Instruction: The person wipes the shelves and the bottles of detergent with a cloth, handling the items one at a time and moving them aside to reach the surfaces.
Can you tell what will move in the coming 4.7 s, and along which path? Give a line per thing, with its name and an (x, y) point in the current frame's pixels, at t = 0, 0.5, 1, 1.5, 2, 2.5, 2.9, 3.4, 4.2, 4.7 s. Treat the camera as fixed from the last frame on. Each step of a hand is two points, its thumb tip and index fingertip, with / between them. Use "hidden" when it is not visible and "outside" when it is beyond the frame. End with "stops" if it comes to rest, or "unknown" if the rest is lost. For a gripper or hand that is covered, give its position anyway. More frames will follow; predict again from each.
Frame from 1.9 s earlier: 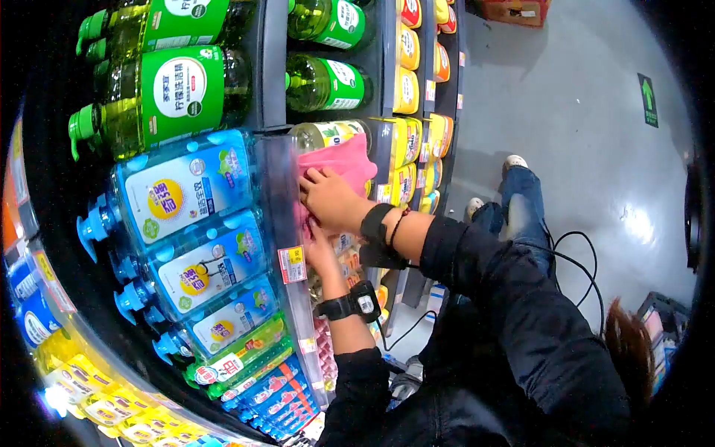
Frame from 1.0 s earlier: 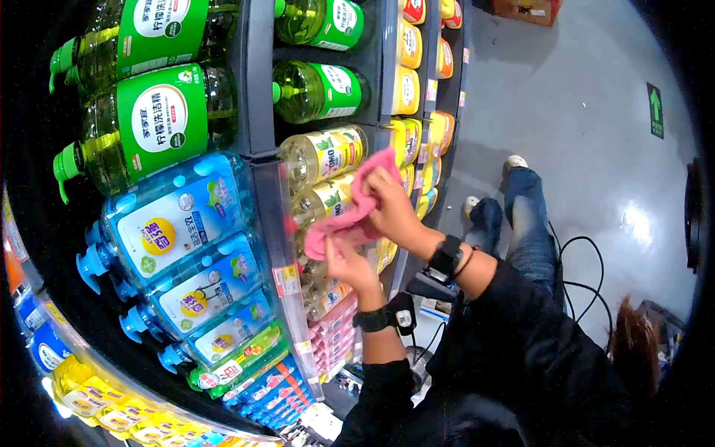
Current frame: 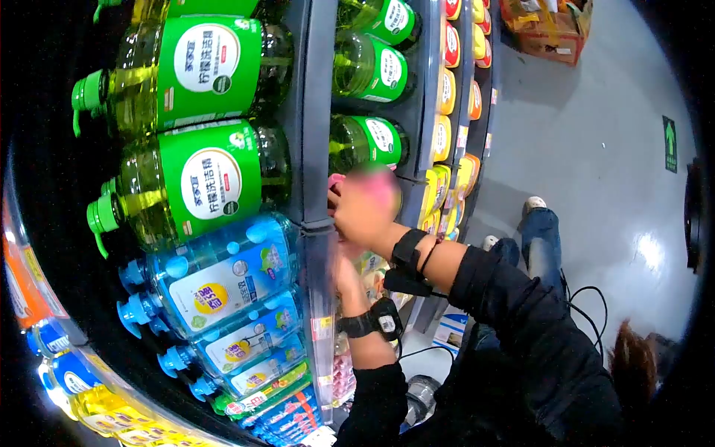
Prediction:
pink cleaning cloth: (374, 188) (381, 224) (443, 267) (435, 217) (422, 210) (429, 189) (422, 197) (416, 254) (416, 252) (422, 211)
left hand: (329, 240)/(330, 230) (376, 277)/(389, 260) (434, 278)/(433, 266) (420, 269)/(418, 259) (408, 275)/(410, 270) (420, 252)/(428, 247) (406, 264)/(412, 260) (398, 300)/(406, 294) (390, 290)/(398, 284) (397, 272)/(403, 266)
right hand: (341, 221)/(339, 210) (390, 255)/(377, 239) (451, 265)/(451, 259) (435, 220)/(435, 215) (418, 223)/(419, 224) (426, 202)/(428, 202) (421, 214)/(420, 212) (411, 270)/(411, 269) (410, 267)/(407, 264) (415, 228)/(412, 217)

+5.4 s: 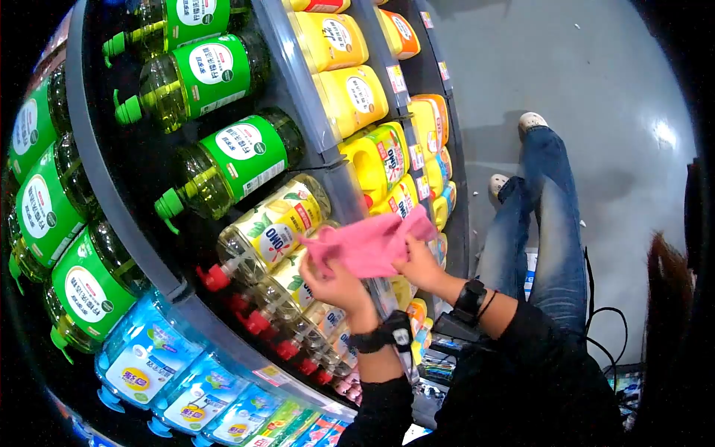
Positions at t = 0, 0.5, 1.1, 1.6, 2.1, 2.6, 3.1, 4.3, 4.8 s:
pink cleaning cloth: (366, 245) (365, 206) (380, 228) (385, 258) (385, 241) (381, 214) (371, 201) (382, 263) (382, 239)
left hand: (330, 258)/(310, 250) (335, 201)/(320, 187) (356, 244)/(346, 239) (368, 277)/(362, 267) (365, 273)/(363, 257) (353, 240)/(355, 230) (342, 213)/(349, 213) (355, 275)/(358, 270) (369, 259)/(367, 250)
right hand: (395, 258)/(398, 237) (379, 242)/(379, 227) (383, 255)/(388, 245) (397, 272)/(396, 262) (396, 256)/(396, 248) (389, 221)/(381, 208) (374, 226)/(367, 205) (386, 276)/(388, 247) (382, 253)/(378, 240)

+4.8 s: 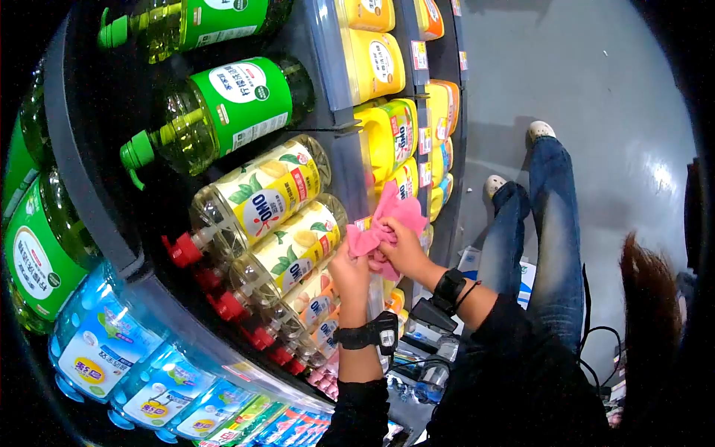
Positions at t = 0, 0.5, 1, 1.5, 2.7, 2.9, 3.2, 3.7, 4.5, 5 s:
pink cleaning cloth: (383, 223) (382, 204) (385, 185) (381, 166) (393, 231) (393, 219) (398, 277) (378, 280) (395, 314) (388, 314)
left hand: (367, 244)/(366, 234) (358, 226)/(360, 220) (359, 224)/(363, 220) (357, 211)/(360, 207) (365, 256)/(364, 245) (367, 262)/(356, 245) (377, 298)/(363, 286) (362, 305)/(350, 294) (378, 327)/(377, 315) (368, 340)/(357, 330)
right hand: (381, 240)/(378, 224) (381, 217)/(378, 199) (371, 215)/(370, 195) (367, 195)/(367, 177) (393, 247)/(396, 228) (391, 246)/(391, 226) (406, 293)/(406, 281) (378, 292)/(383, 282) (405, 322)/(403, 312) (397, 323)/(392, 306)

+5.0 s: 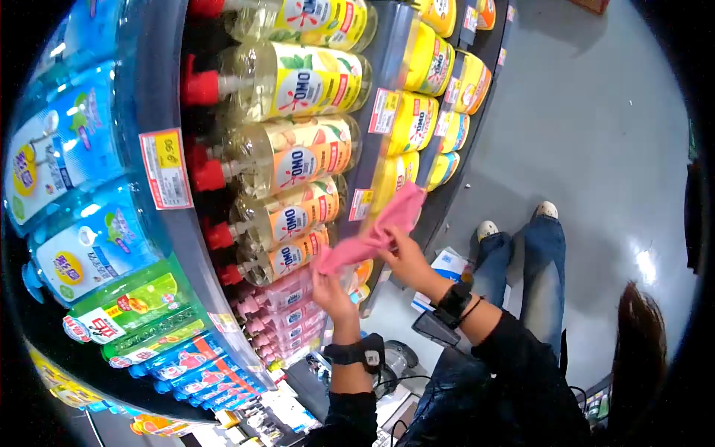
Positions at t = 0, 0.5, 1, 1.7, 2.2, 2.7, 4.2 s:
pink cleaning cloth: (373, 236) (366, 228) (359, 226) (353, 252) (373, 218) (371, 222) (344, 293)
left hand: (339, 263)/(327, 247) (345, 248)/(339, 235) (346, 246)/(343, 229) (335, 264)/(326, 245) (355, 242)/(343, 223) (351, 243)/(337, 220) (349, 312)/(322, 297)
right hand: (380, 254)/(380, 228) (353, 255)/(354, 228) (361, 247)/(361, 219) (360, 261)/(360, 247) (360, 243)/(359, 222) (362, 246)/(359, 228) (351, 297)/(353, 292)

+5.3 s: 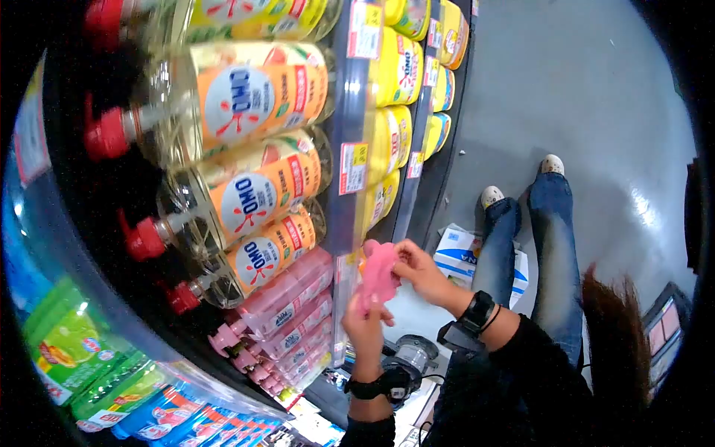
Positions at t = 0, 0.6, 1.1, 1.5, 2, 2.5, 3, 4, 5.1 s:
pink cleaning cloth: (378, 274) (555, 195) (447, 40) outside outside outside outside outside hidden
left hand: (376, 297)/(377, 293) (571, 248)/(566, 251) (423, 65)/(387, 51) outside outside outside outside unknown
right hand: (391, 267)/(389, 260) (561, 184)/(548, 173) (500, 39)/(492, 38) outside outside outside outside outside unknown

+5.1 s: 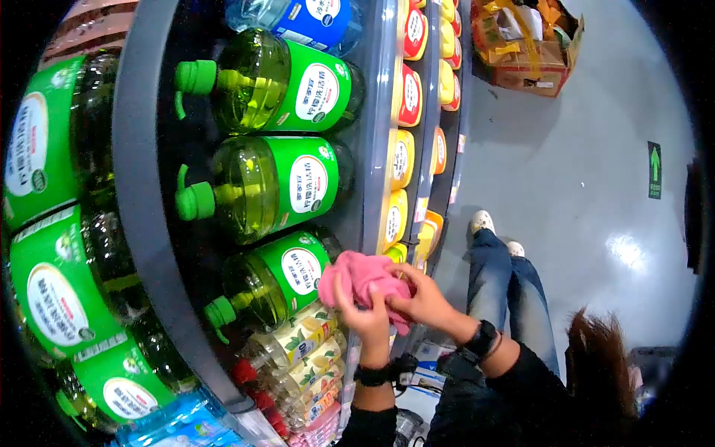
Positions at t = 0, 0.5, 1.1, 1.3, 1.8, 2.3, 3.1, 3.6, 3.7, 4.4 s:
pink cleaning cloth: (364, 280) (361, 210) (367, 223) (371, 171) (370, 261) (405, 433) outside outside outside outside
left hand: (372, 287)/(341, 271) (383, 243)/(357, 210) (390, 260)/(359, 225) (399, 215)/(361, 179) (372, 278)/(356, 262) (389, 446)/(370, 438) outside outside outside outside
right hand: (388, 296)/(388, 268) (387, 222)/(384, 198) (392, 225)/(381, 202) (393, 168)/(384, 148) (404, 267)/(389, 244) (422, 420)/(395, 408) unknown

